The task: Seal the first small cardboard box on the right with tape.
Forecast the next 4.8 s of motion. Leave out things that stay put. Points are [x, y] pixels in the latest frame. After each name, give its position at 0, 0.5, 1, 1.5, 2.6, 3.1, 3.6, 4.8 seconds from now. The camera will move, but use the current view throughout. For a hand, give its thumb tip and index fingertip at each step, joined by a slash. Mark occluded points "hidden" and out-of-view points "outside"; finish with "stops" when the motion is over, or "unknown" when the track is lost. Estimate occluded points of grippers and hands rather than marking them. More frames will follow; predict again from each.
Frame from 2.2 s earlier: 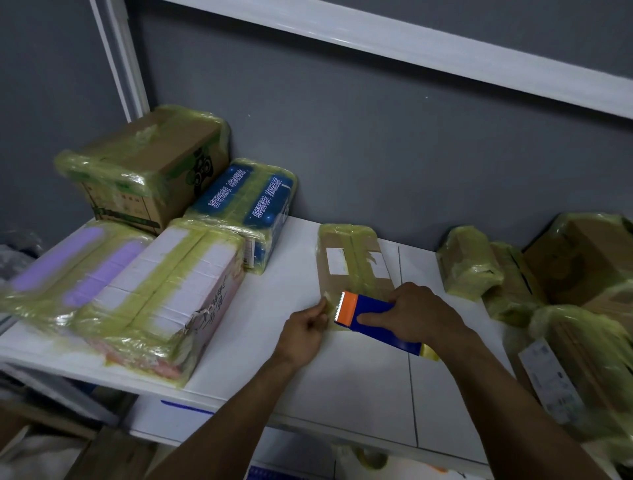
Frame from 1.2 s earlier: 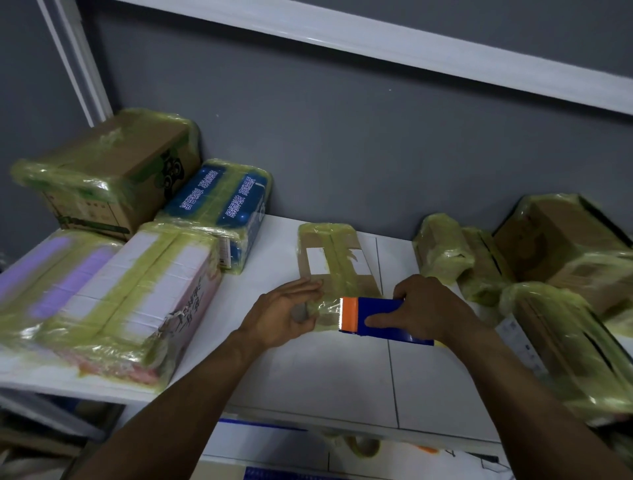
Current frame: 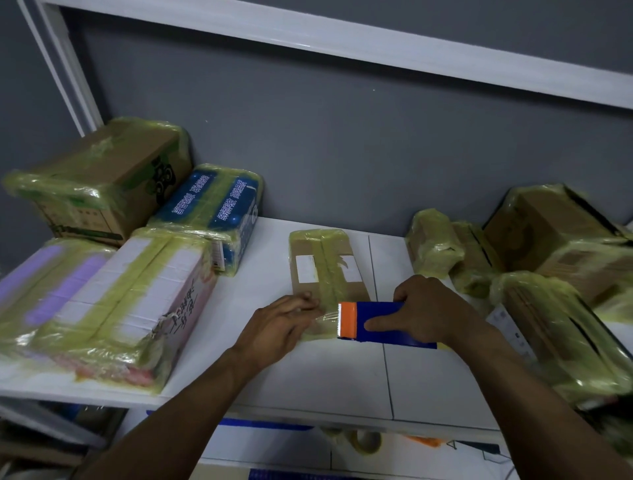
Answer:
blue and orange tape dispenser: [384, 325] [384, 334] [378, 338] [381, 341] [386, 341] [384, 347] stops
left hand: [308, 336]/[318, 312] [325, 345]/[325, 325] [313, 349]/[325, 325] [306, 346]/[316, 324] [311, 349]/[325, 325] [319, 329]/[321, 323] [322, 339]/[325, 325] [318, 326]/[324, 312]
right hand: [364, 327]/[392, 314] [360, 336]/[390, 319] [359, 339]/[388, 327] [361, 344]/[387, 326] [363, 342]/[390, 329] [365, 346]/[391, 334] [361, 349]/[390, 338] [367, 347]/[396, 343]

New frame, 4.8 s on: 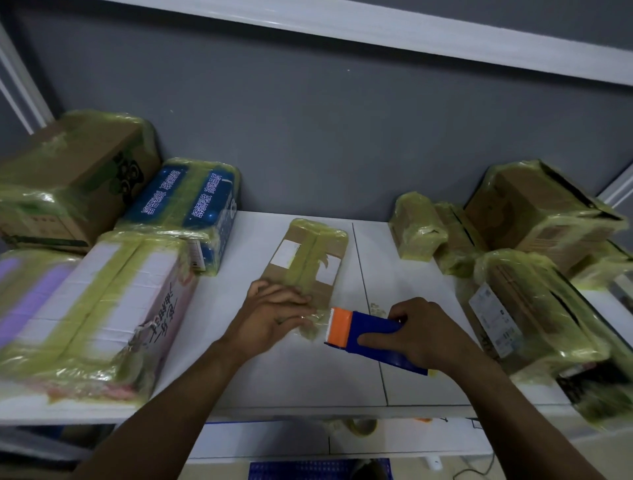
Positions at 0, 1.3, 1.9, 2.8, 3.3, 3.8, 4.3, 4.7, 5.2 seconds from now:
blue and orange tape dispenser: [374, 338] [362, 335] [354, 324] [380, 306] [391, 306] [396, 308] [399, 309] [389, 313] [368, 323]
small flat cardboard box with two white labels: [304, 271] [299, 267] [294, 267] [296, 264] [288, 260] [302, 268] [313, 261] [319, 256] [314, 256]
left hand: [307, 320]/[312, 305] [318, 326]/[311, 303] [327, 318]/[314, 304] [341, 303]/[291, 255] [299, 306]/[288, 260] [279, 279]/[299, 252] [341, 311]/[336, 279] [303, 299]/[309, 273] [300, 285]/[316, 286]
right hand: [358, 338]/[386, 331] [344, 329]/[375, 325] [340, 321]/[372, 319] [378, 294]/[390, 323] [399, 292]/[395, 318] [404, 293]/[397, 321] [403, 296]/[399, 326] [392, 299]/[391, 326] [364, 317]/[369, 326]

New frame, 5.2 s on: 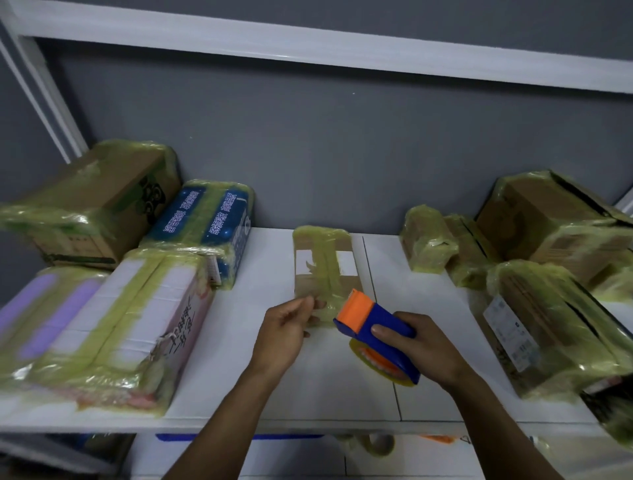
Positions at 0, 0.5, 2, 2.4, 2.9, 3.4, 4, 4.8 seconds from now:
blue and orange tape dispenser: [378, 335] [368, 335] [347, 316] [348, 308] [355, 307] [356, 308] [369, 306] [375, 312]
left hand: [310, 298]/[326, 298] [319, 308]/[328, 313] [269, 301]/[273, 301] [269, 311]/[274, 308] [296, 300]/[296, 299] [298, 302]/[297, 294] [311, 303]/[314, 292] [323, 321]/[322, 295]
right hand: [373, 328]/[379, 337] [360, 333]/[371, 336] [322, 314]/[356, 300] [322, 311]/[357, 288] [330, 309]/[363, 294] [331, 310]/[362, 294] [345, 309]/[373, 297] [356, 313]/[384, 306]

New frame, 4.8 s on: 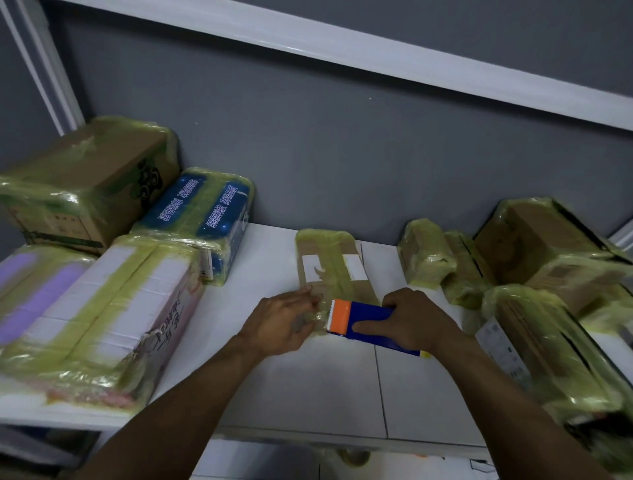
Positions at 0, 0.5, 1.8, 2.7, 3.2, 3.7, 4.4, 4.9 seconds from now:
blue and orange tape dispenser: [372, 325] [364, 346] [371, 348] [381, 357] [394, 370] [396, 367] [394, 366] [386, 362]
small flat cardboard box with two white labels: [334, 276] [325, 292] [327, 295] [331, 303] [332, 304] [335, 303] [329, 300] [326, 296]
left hand: [317, 328]/[318, 302] [301, 345]/[306, 324] [300, 346]/[312, 326] [317, 350]/[322, 329] [307, 346]/[320, 329] [324, 359]/[335, 334] [313, 339]/[331, 320] [324, 343]/[333, 328]
right hand: [353, 325]/[381, 319] [340, 348]/[372, 327] [349, 349]/[378, 333] [356, 360]/[388, 344] [373, 370]/[404, 358] [371, 365]/[405, 359] [373, 361]/[403, 355] [365, 357]/[393, 349]

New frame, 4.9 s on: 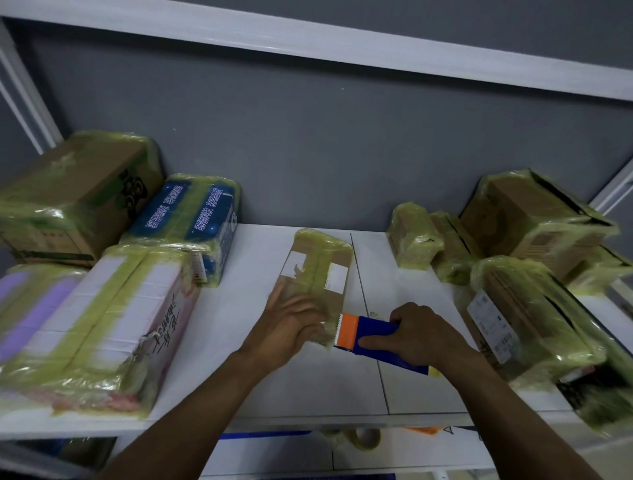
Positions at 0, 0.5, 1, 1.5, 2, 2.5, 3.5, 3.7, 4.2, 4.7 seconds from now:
blue and orange tape dispenser: [380, 341] [380, 341] [386, 345] [381, 341] [387, 347] [362, 331] [352, 317] [355, 310] [368, 308] [370, 307]
small flat cardboard box with two white labels: [314, 282] [305, 277] [306, 274] [304, 271] [309, 272] [310, 273] [307, 268] [307, 269] [299, 271] [266, 243]
left hand: [320, 330]/[327, 315] [300, 316]/[312, 307] [328, 322]/[316, 312] [317, 321]/[305, 309] [315, 319]/[306, 305] [323, 325]/[306, 308] [326, 309]/[310, 276] [326, 313]/[307, 276] [323, 321]/[316, 289] [294, 272]/[287, 246]
right hand: [359, 339]/[386, 329] [361, 339]/[390, 336] [367, 343]/[396, 335] [363, 339]/[390, 335] [370, 344]/[398, 343] [343, 329]/[377, 323] [337, 317]/[368, 315] [342, 309]/[372, 313] [362, 292]/[378, 319] [365, 285]/[380, 315]

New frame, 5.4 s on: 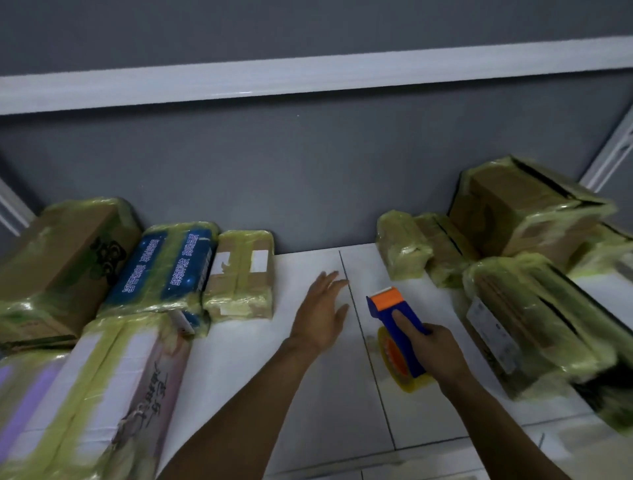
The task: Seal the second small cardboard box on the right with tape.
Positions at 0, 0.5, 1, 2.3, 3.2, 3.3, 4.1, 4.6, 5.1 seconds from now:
blue and orange tape dispenser: [400, 334] [449, 318] [453, 320] [371, 309] [371, 307] [371, 306] [377, 309] [392, 310] [382, 314]
small narrow cardboard box with yellow tape: [404, 244] [409, 241] [392, 268] [367, 353] stops
left hand: [345, 303]/[346, 279] [406, 272]/[413, 243] [381, 283]/[387, 273] [342, 353]/[336, 314] [308, 316]/[320, 311] [305, 319]/[319, 313] [293, 333]/[295, 337] [295, 333]/[299, 341] [294, 350]/[302, 355]
right hand: [393, 315]/[411, 346] [445, 298]/[457, 331] [447, 299]/[464, 325] [354, 295]/[377, 305] [364, 292]/[371, 300] [363, 291]/[371, 298] [362, 301]/[372, 295] [371, 304]/[383, 293] [353, 316]/[378, 300]

